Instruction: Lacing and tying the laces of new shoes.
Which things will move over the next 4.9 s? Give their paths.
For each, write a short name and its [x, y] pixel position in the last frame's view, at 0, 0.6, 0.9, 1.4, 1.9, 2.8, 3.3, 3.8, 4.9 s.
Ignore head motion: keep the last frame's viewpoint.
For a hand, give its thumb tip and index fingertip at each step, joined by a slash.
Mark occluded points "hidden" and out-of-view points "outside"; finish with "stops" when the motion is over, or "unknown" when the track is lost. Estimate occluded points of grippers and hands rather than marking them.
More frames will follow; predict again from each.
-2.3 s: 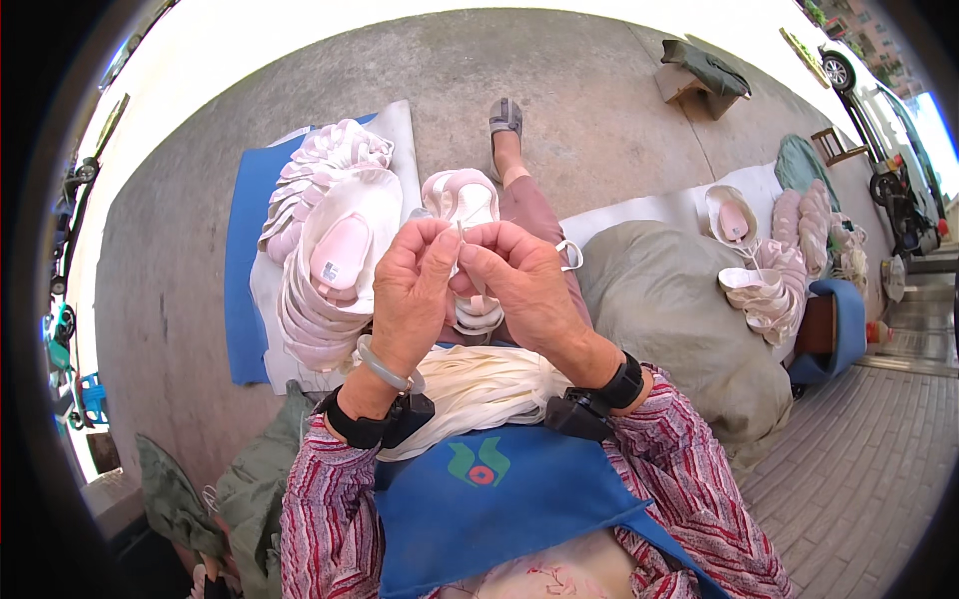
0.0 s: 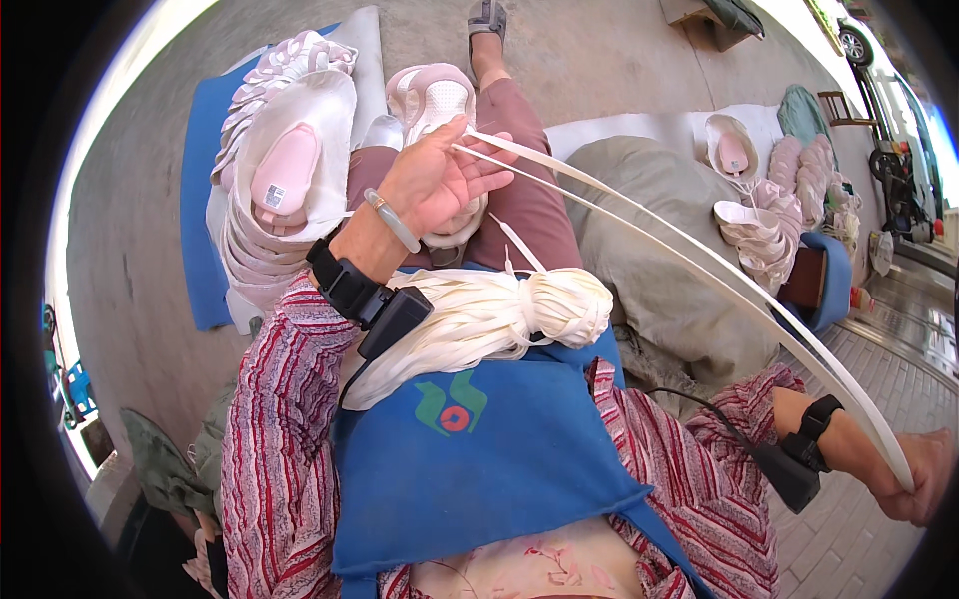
pink and white shoe upper: [445, 114] [445, 114] [445, 114] [452, 159] [447, 155] [444, 166] stops
flat white shoelace: [659, 232] [424, 183] [445, 186] [472, 189] [466, 189] [454, 181] [433, 150] [427, 156] [468, 148]
left hand: [460, 115]/[487, 130] [409, 189]/[424, 214] [454, 211]/[457, 249] [501, 212]/[508, 271] [496, 239]/[484, 264] [422, 163]/[439, 175] [133, 320]/[135, 315] [105, 351]/[106, 319] [397, 163]/[396, 163]

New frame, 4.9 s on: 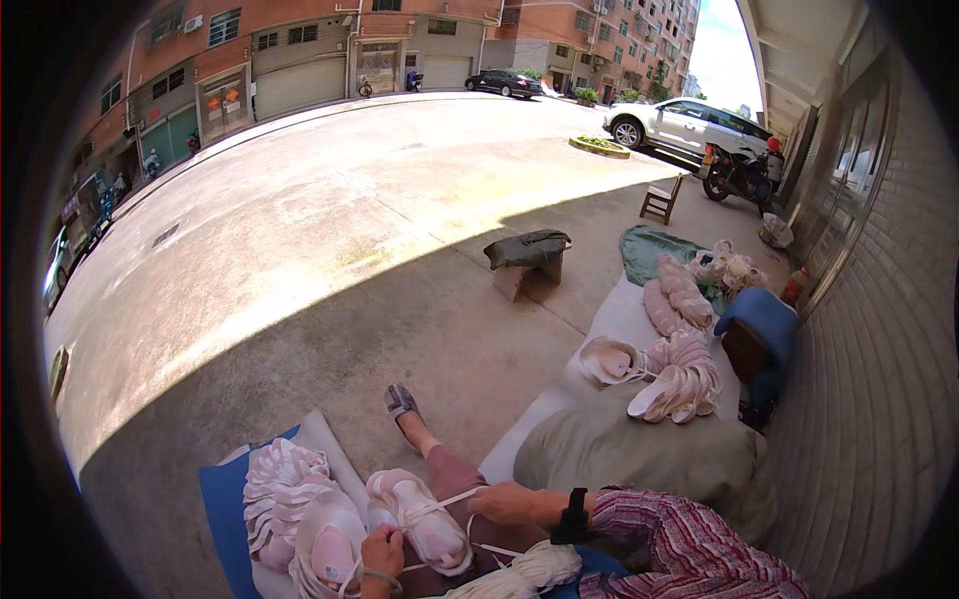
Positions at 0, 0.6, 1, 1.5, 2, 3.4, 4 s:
right hand: [482, 515]/[483, 512] [478, 523]/[479, 519] [475, 522]/[476, 518] [478, 522]/[476, 517] [469, 511]/[470, 509] [445, 504]/[450, 502] [441, 510]/[439, 499]

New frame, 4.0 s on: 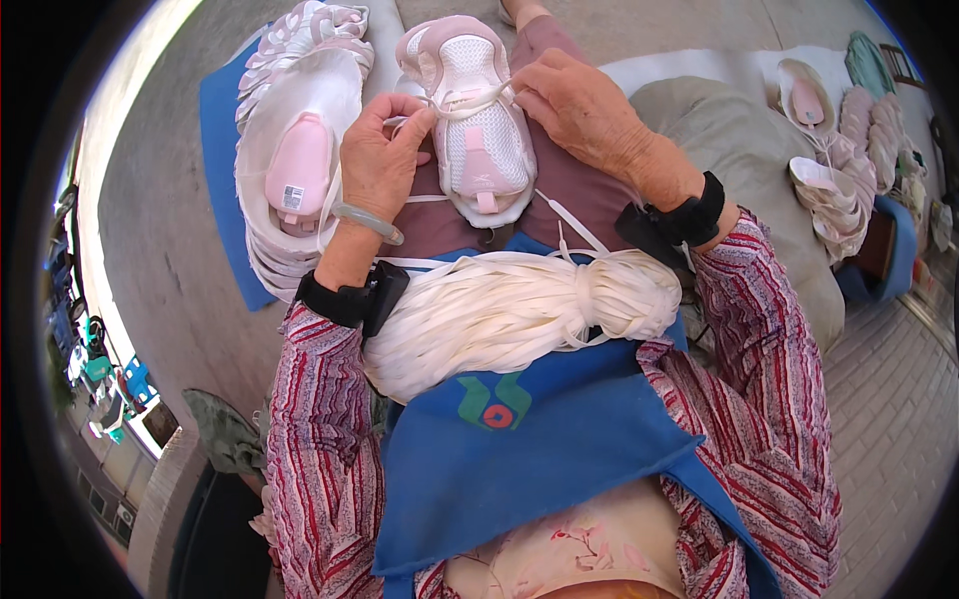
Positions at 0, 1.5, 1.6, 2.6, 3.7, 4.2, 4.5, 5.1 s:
pink and white shoe upper: [475, 120] [481, 95] [481, 96] [482, 86] [464, 90] [462, 87] [464, 84] [470, 120]
flat white shoelace: [472, 105] [502, 91] [501, 91] [503, 87] [500, 86] [501, 83] [495, 87] [461, 107]
left hand: [431, 113]/[426, 106] [493, 134]/[479, 119] [494, 135]/[480, 118] [493, 125]/[482, 109] [437, 141]/[425, 103] [433, 132]/[436, 109] [435, 129]/[435, 109] [421, 136]/[410, 131]
right hand: [516, 110]/[521, 92] [519, 139]/[522, 119] [520, 141]/[522, 121] [518, 134]/[520, 116] [462, 133]/[470, 120] [456, 131]/[466, 121] [457, 130]/[458, 118] [500, 161]/[505, 163]

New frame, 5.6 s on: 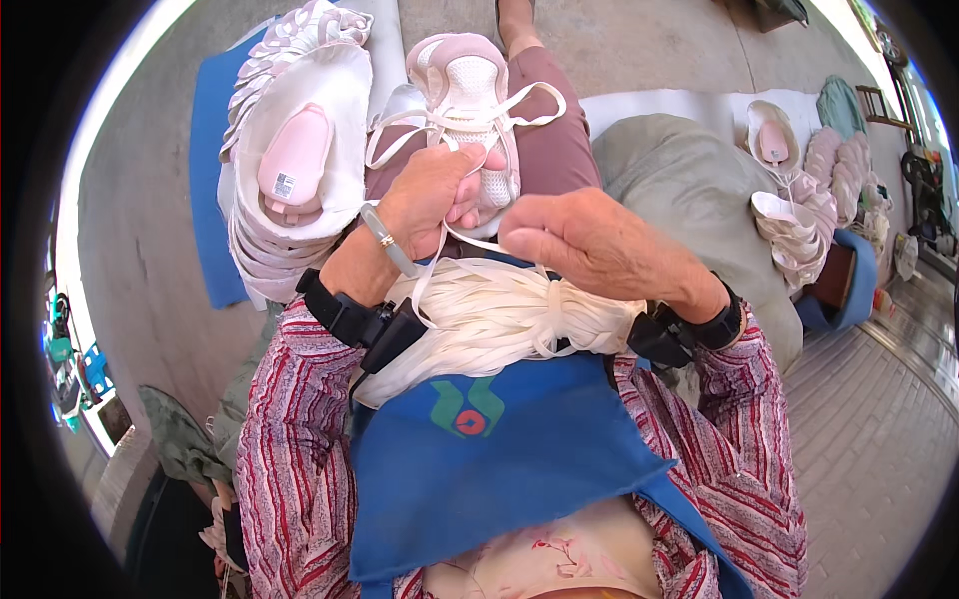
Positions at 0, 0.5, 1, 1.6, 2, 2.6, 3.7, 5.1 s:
pink and white shoe upper: [472, 120] [476, 130] [472, 135] [484, 136] [481, 118] [480, 132] [472, 122] [470, 129]
flat white shoelace: [468, 124] [481, 151] [538, 219] [545, 185] [485, 194] [532, 177] [469, 154] [446, 142]
left hand: [480, 146]/[502, 168] [494, 203]/[496, 241] [614, 382]/[584, 392] [519, 270]/[518, 282] [471, 141]/[470, 174] [455, 130]/[453, 127] [479, 162]/[482, 171] [414, 166]/[420, 180]
right hand: [513, 252]/[524, 247] [512, 188]/[525, 179] [512, 142]/[524, 136] [581, 217]/[580, 238] [491, 238]/[513, 256] [562, 219]/[548, 235] [522, 175]/[526, 173] [488, 134]/[489, 117]

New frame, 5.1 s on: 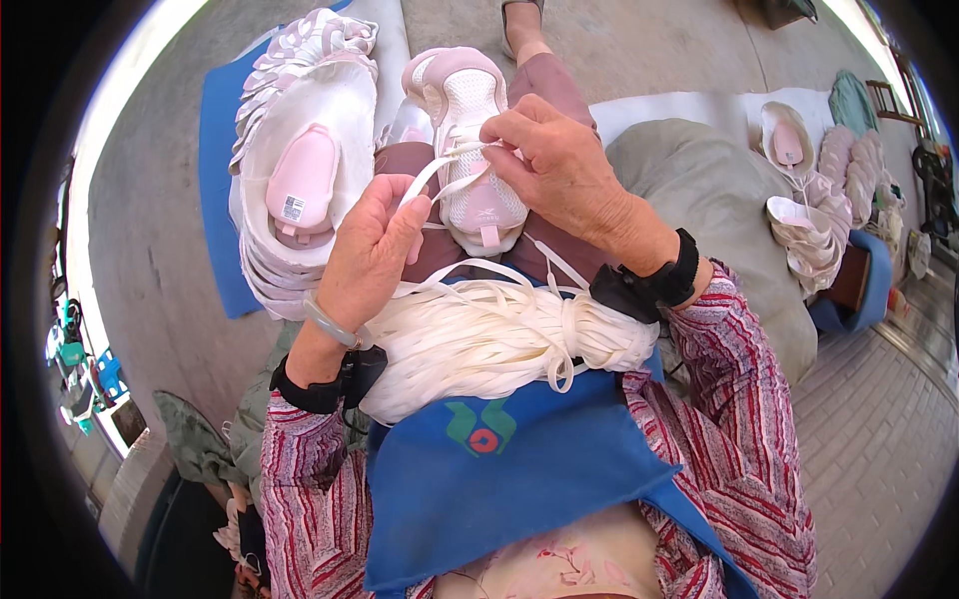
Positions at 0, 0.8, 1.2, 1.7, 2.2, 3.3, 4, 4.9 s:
pink and white shoe upper: [474, 150] [477, 149] [485, 155] [485, 155] [477, 104] [483, 146] stops
flat white shoelace: [450, 165] [448, 202] [419, 193] [374, 165] [346, 226] [475, 250] [457, 199] [448, 199]
left hand: [418, 192]/[425, 205] [416, 241]/[432, 269] [319, 242]/[367, 286] [154, 226]/[203, 253] [151, 332]/[266, 368] [459, 504]/[469, 490] [466, 194]/[491, 216] [439, 215]/[450, 224]
right hand: [493, 154]/[493, 136] [496, 138]/[509, 134] [555, 190]/[559, 188] [566, 143]/[558, 158] [457, 190]/[448, 146] [454, 262]/[462, 272] [444, 283]/[452, 295] [465, 298]/[469, 299]

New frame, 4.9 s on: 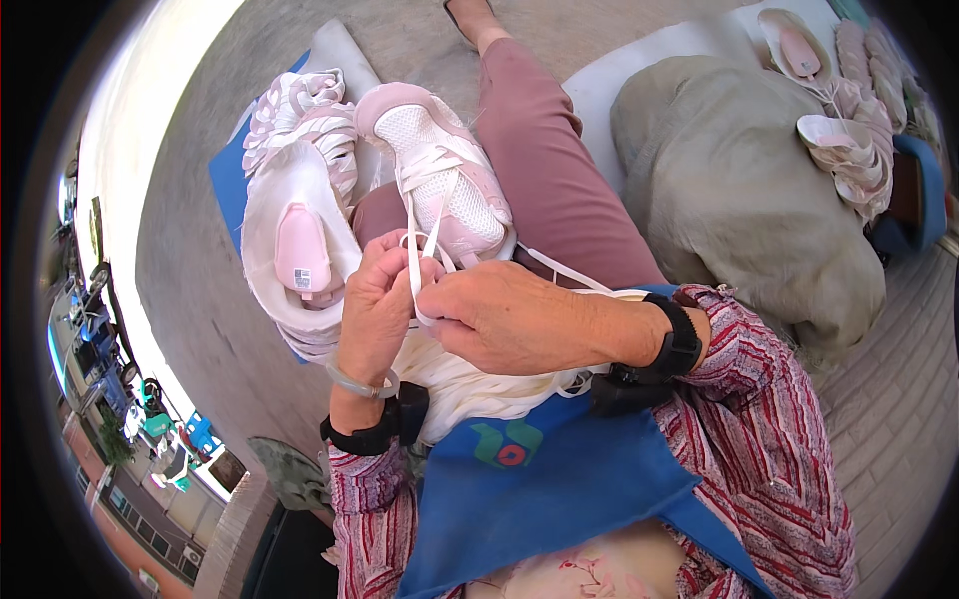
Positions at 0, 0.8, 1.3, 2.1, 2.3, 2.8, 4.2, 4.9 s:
flat white shoelace: [421, 243] [435, 203] [437, 188] [442, 187] [446, 188] [438, 188] [440, 199] [432, 204]
left hand: [420, 259]/[437, 260] [381, 293]/[408, 301] [274, 336]/[286, 361] [299, 299]/[315, 273] [389, 231]/[407, 219] [412, 182]/[408, 192] [406, 188]/[408, 201] [412, 193]/[407, 206]
right hand: [457, 335]/[465, 333] [556, 208]/[558, 207] [608, 170]/[605, 167] [558, 159]/[542, 134] [522, 176]/[514, 162] [470, 174]/[465, 158] [481, 171]/[473, 160] [446, 171]/[447, 158]

